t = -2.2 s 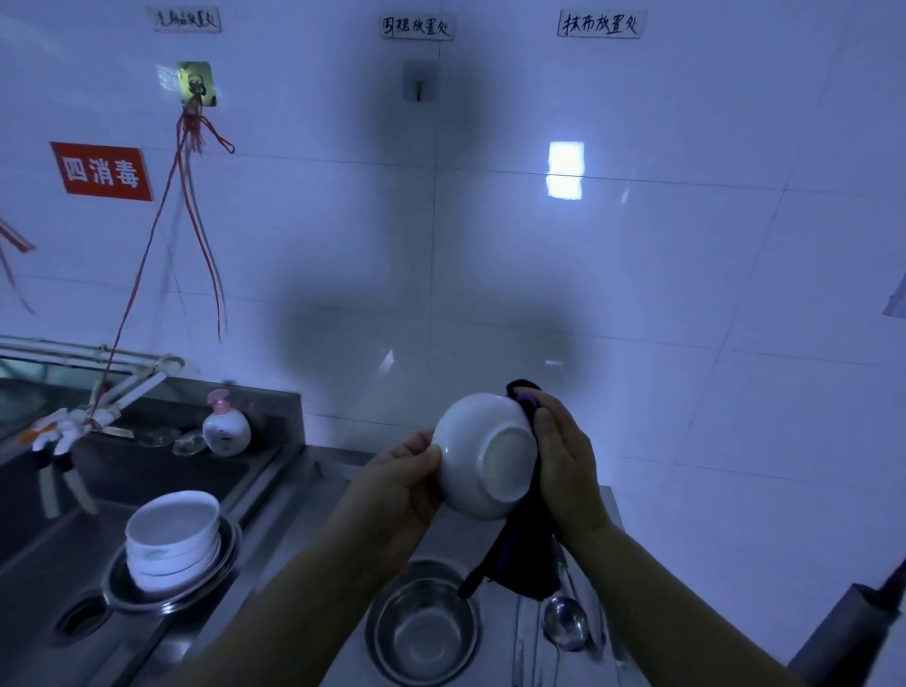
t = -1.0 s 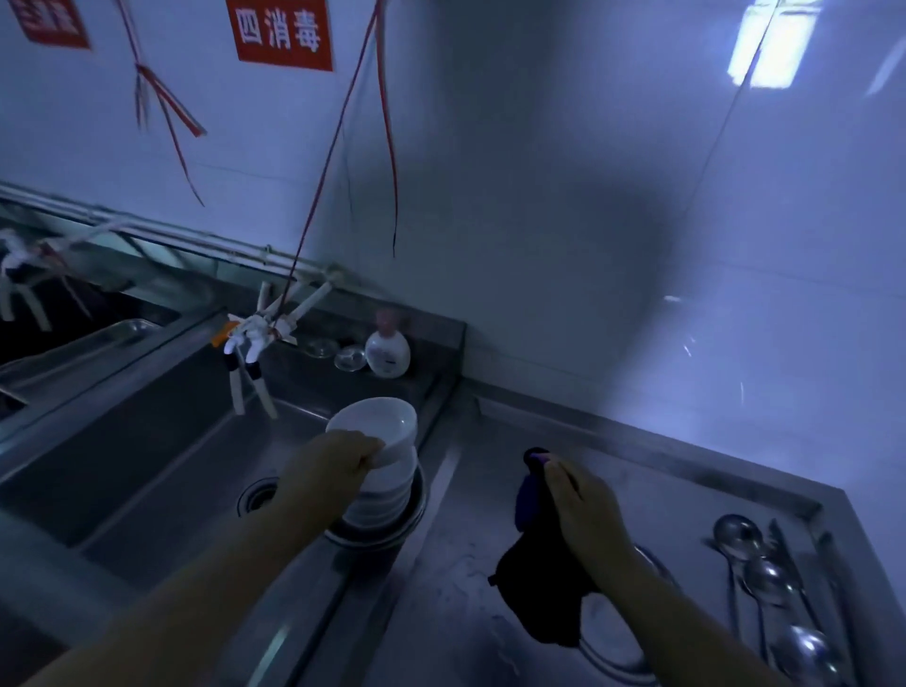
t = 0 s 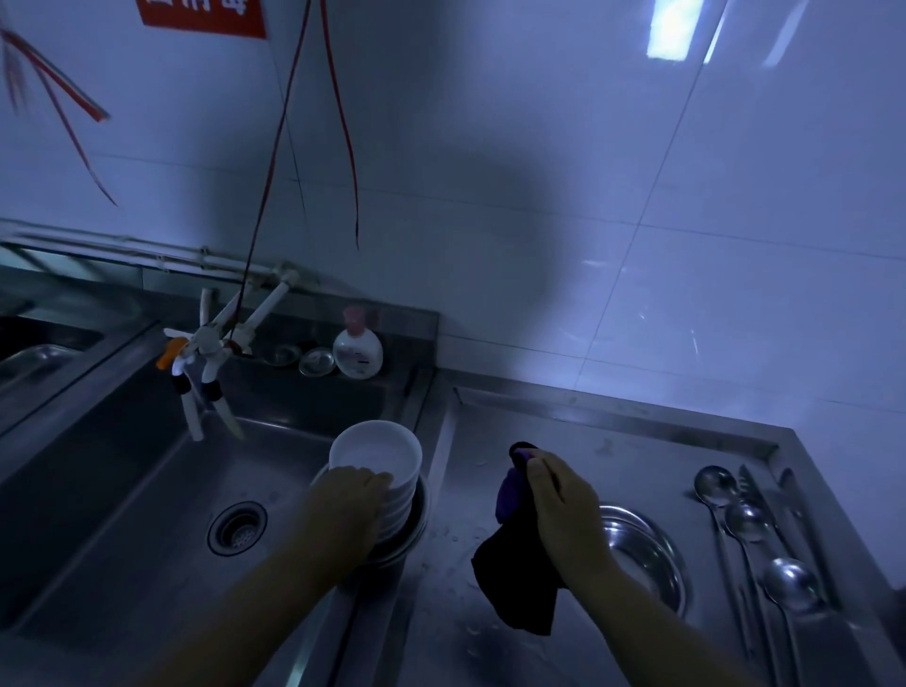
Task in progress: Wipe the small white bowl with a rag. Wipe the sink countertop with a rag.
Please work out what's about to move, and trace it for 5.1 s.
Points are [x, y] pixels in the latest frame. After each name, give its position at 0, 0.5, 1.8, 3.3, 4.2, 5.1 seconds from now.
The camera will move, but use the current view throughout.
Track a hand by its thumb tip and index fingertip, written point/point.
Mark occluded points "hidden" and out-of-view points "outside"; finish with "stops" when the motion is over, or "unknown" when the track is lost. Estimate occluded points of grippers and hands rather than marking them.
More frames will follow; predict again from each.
purple and black rag: [518, 555] [527, 568] outside outside [461, 573] [484, 545]
left hand: [365, 535]/[379, 500] [500, 515]/[497, 464] [554, 665]/[534, 628] outside [324, 677]/[338, 653] [433, 625]/[442, 618]
right hand: [531, 461]/[515, 455] [521, 495]/[537, 455] [554, 647]/[548, 643] outside [406, 585]/[410, 539] [434, 576]/[423, 535]

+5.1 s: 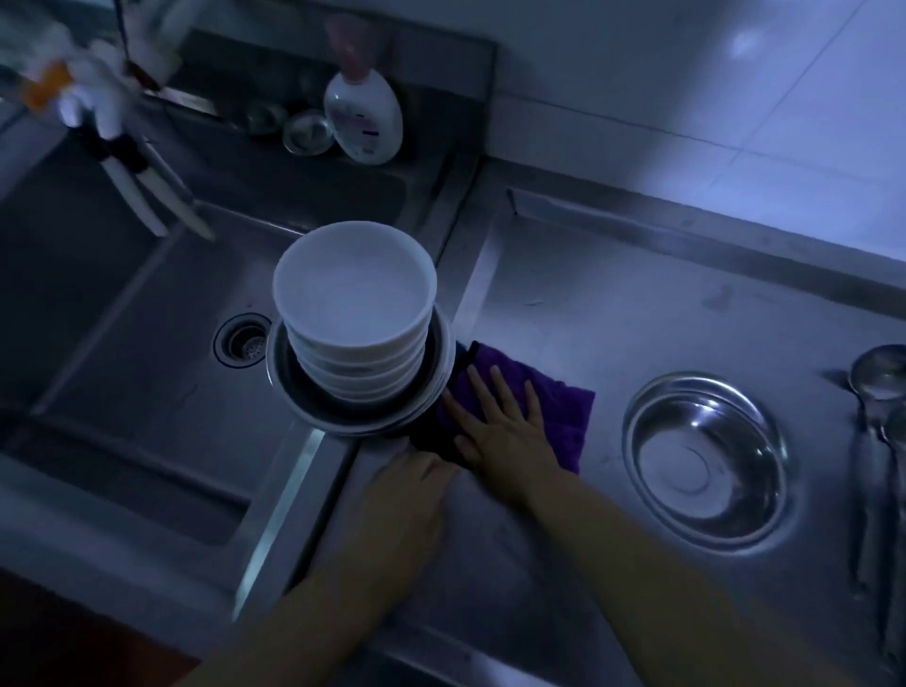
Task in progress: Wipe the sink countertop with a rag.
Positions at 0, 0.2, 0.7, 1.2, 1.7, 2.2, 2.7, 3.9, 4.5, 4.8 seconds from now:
purple and black rag: [524, 408] [519, 357] [524, 271] [489, 281] [567, 253] [525, 321] [491, 490] [657, 283] [554, 393] [578, 490]
left hand: [444, 508]/[457, 494] [479, 460]/[486, 402] [499, 442]/[504, 372] [497, 440]/[499, 370] [498, 446]/[500, 374] [478, 501]/[475, 465] [399, 554]/[407, 522] [561, 404]/[570, 373] [518, 477]/[517, 461] [474, 576]/[497, 536]
right hand: [454, 435]/[444, 386] [471, 373]/[459, 329] [487, 285]/[483, 240] [461, 299]/[444, 260] [541, 265]/[535, 230] [482, 347]/[478, 303] [441, 561]/[421, 506] [646, 289]/[644, 257] [554, 424]/[545, 381] [560, 545]/[545, 492]

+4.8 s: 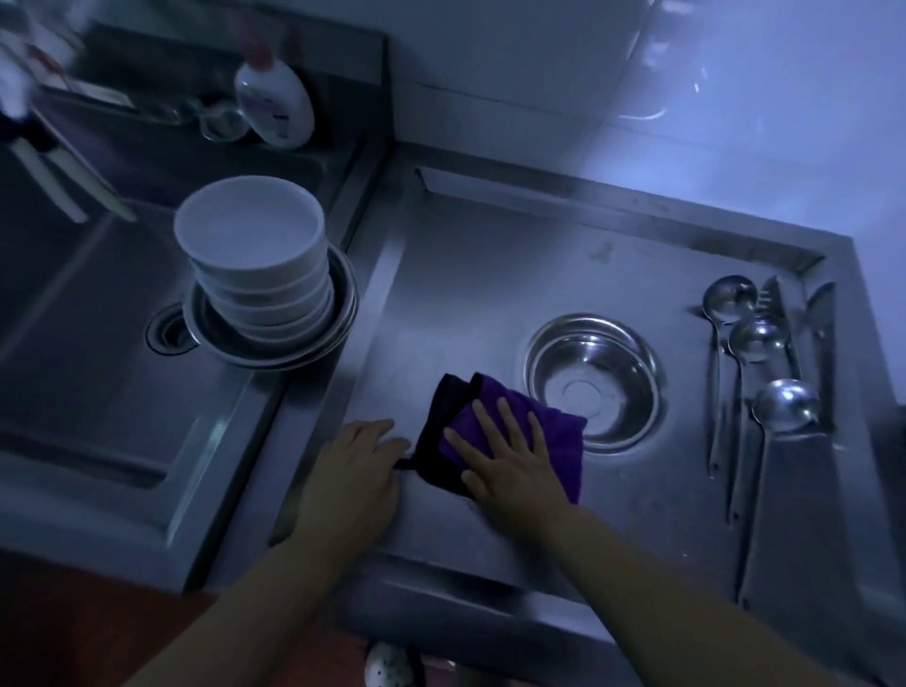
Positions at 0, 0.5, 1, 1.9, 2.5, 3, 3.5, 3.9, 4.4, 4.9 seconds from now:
small white bowl: [251, 228] [251, 228] [251, 228] [269, 225] [438, 179] [474, 179] [473, 147] stops
purple and black rag: [503, 439] [517, 500] [500, 487] [500, 487] [500, 487] [500, 487] [500, 487] [500, 487] [489, 501] [473, 350]
stack of white bowls in steel basins: [270, 307] [270, 307] [270, 307] [291, 306] [419, 251] [450, 243] [448, 212] [452, 203] stops
left hand: [379, 495]/[398, 458] [291, 482]/[300, 448] [196, 323]/[188, 319] [209, 311]/[217, 299] [354, 232]/[359, 228] [401, 207]/[405, 199] [399, 183]/[405, 187] [393, 207]/[384, 193] [430, 395]/[426, 370] [389, 475]/[388, 443]
right hand: [463, 468]/[449, 424] [448, 471]/[441, 456] [354, 277]/[351, 267] [343, 252]/[339, 262] [472, 213]/[464, 211] [501, 218]/[496, 213] [497, 190]/[488, 188] [504, 240]/[514, 228] [505, 535]/[479, 483] [467, 379]/[468, 327]

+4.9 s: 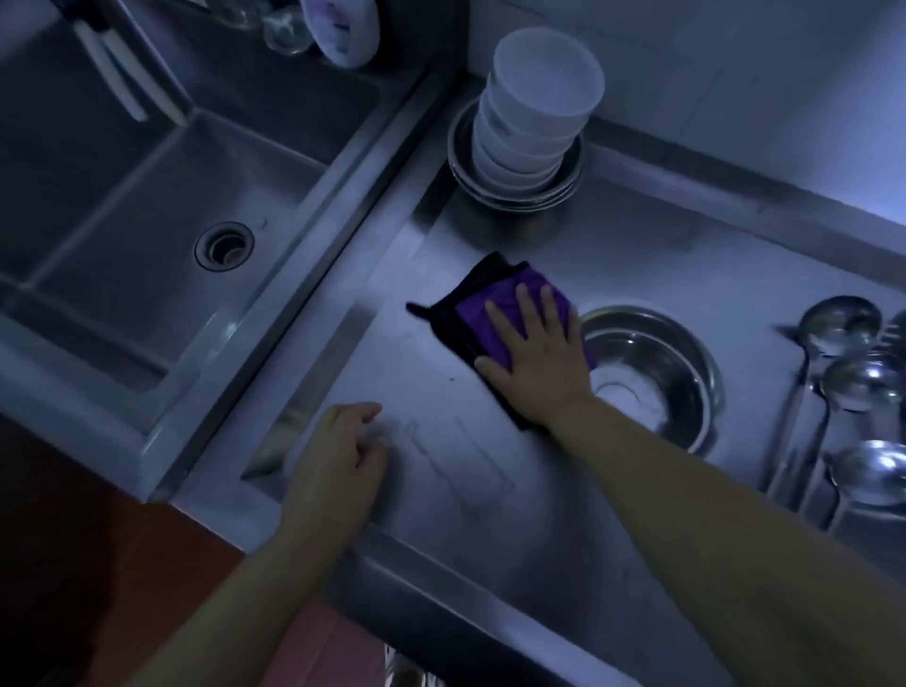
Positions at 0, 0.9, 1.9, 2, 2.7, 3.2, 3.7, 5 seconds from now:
purple and black rag: [503, 329] [362, 475] [581, 559] [583, 535] [674, 505] [669, 545] [687, 477] [656, 400]
left hand: [371, 438]/[377, 404] [229, 490]/[238, 458] [474, 563]/[491, 532] [490, 551]/[506, 523] [598, 507]/[609, 475] [619, 513]/[603, 485] [621, 502]/[623, 454] [576, 476]/[588, 445]
right hand: [480, 356]/[495, 300] [288, 551]/[282, 485] [520, 641]/[541, 556] [525, 600]/[547, 521] [677, 533]/[699, 473] [671, 578]/[676, 513] [670, 478]/[684, 444] [610, 383]/[611, 382]

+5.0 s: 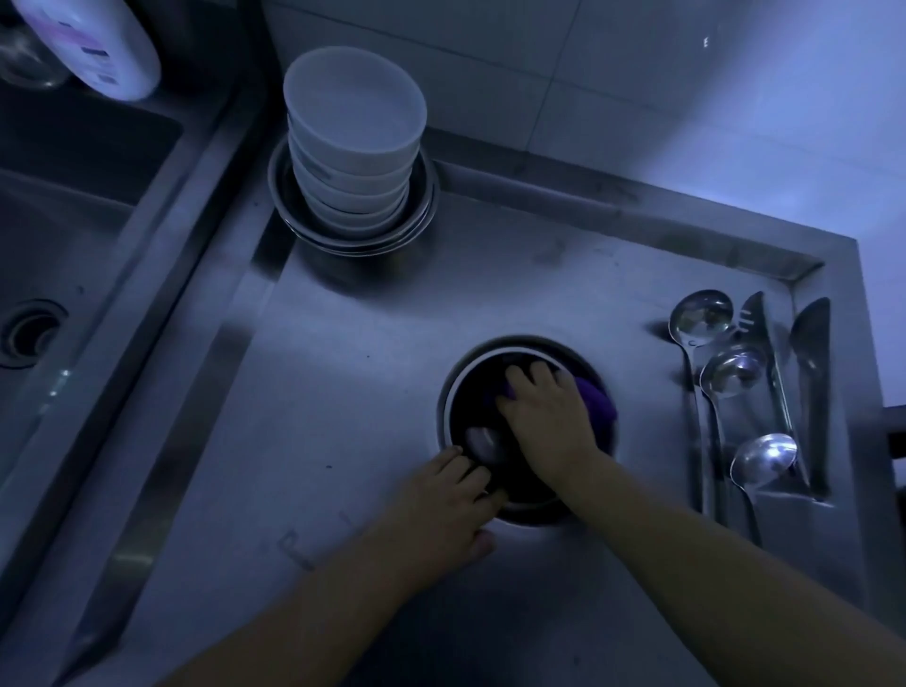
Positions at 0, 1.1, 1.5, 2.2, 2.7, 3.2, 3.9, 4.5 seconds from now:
purple and black rag: [566, 411] [565, 457] [508, 424] [554, 475] [588, 493] [571, 340] [570, 243] [609, 356]
left hand: [488, 548]/[497, 503] [490, 570]/[505, 516] [421, 501]/[443, 465] [486, 504]/[478, 494] [474, 520]/[459, 524] [449, 486]/[468, 447] [434, 367]/[442, 344] [499, 418]/[513, 392]
right hand: [512, 422]/[514, 419] [544, 460]/[546, 454] [517, 414]/[492, 381] [563, 495]/[537, 474] [574, 489]/[554, 467] [590, 384]/[570, 333] [535, 255]/[552, 212] [571, 366]/[592, 313]

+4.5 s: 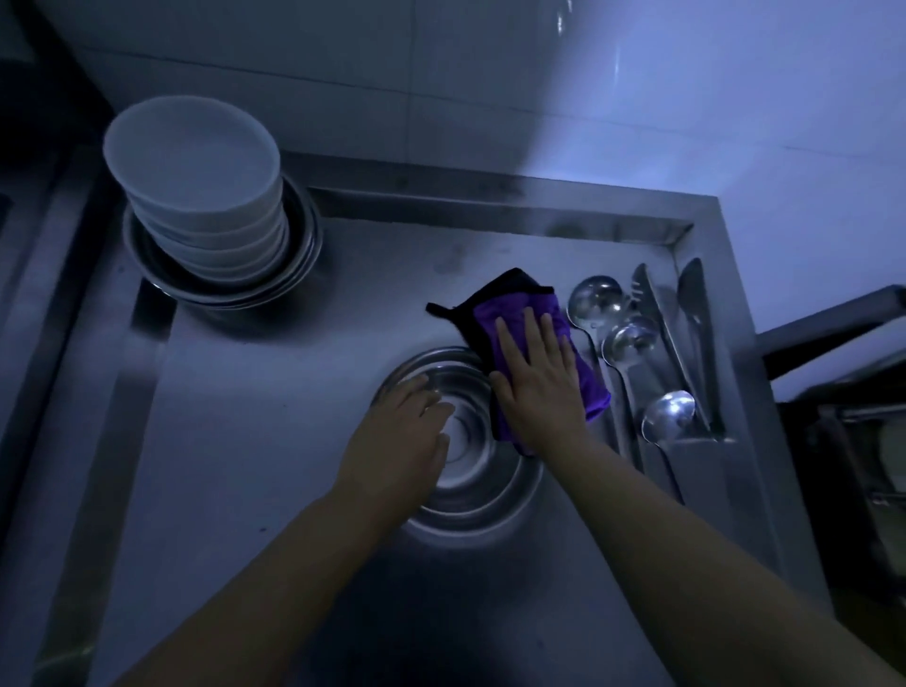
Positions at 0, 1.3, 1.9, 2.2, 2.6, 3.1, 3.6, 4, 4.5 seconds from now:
purple and black rag: [527, 351] outside [716, 631] [712, 603] stops
long steel ladle: [665, 436] [665, 436] [665, 436] [665, 436] [659, 413] [663, 384] [657, 362] [608, 407] [601, 424]
steel ladle: [627, 375] [627, 375] [627, 375] [627, 375] [623, 353] [631, 332] [630, 365] [624, 418] [626, 436]
steel ladle: [595, 329] [595, 329] [595, 329] [595, 329] [591, 334] [607, 330] [606, 360] [600, 409] [600, 424]
left hand: [428, 441]/[437, 412] [597, 677]/[594, 622] [642, 596]/[643, 550] [659, 492]/[644, 454] [660, 450]/[619, 428] [633, 426]/[631, 432] [655, 463]/[647, 450] [660, 495]/[666, 506] [646, 528]/[658, 546]
right hand: [493, 370]/[502, 316] outside/[598, 679] [686, 681]/[658, 621] [688, 644]/[644, 588] [724, 526]/[725, 486] [730, 486]/[717, 439] [724, 444]/[705, 413] [696, 476]/[668, 434] [730, 507]/[694, 468]

